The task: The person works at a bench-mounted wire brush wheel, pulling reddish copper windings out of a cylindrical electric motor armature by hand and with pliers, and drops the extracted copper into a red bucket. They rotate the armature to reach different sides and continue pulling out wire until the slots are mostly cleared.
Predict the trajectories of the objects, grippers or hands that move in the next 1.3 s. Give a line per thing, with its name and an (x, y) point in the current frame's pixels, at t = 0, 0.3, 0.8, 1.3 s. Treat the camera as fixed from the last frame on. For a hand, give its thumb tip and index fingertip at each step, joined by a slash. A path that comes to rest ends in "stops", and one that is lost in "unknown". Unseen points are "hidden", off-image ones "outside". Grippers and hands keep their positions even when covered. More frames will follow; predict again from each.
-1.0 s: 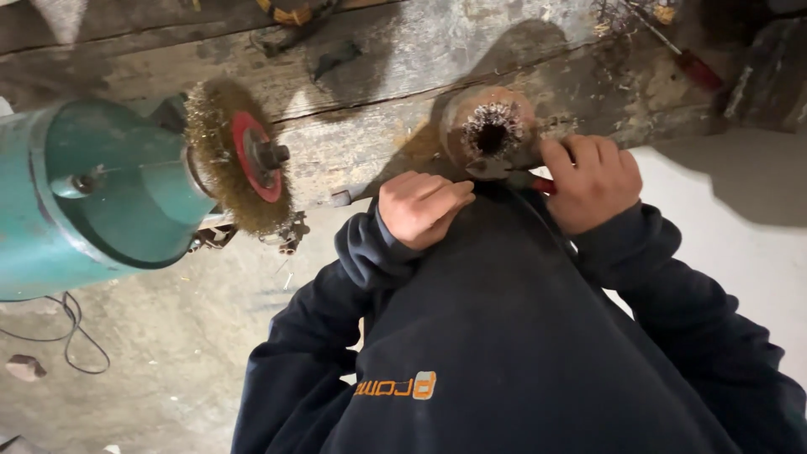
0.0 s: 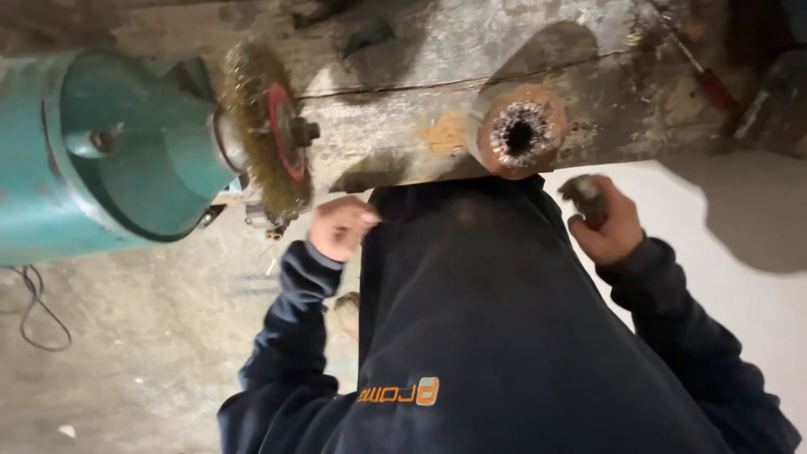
red-handled pliers: (586, 202) (589, 213) (620, 156) (575, 137)
left hand: (366, 214)/(369, 214) (279, 208)/(281, 214) (330, 196)/(331, 193) (495, 191)/(505, 117)
right hand: (576, 214)/(572, 185) (579, 232)/(573, 202) (592, 176)/(598, 160) (567, 159)/(598, 120)

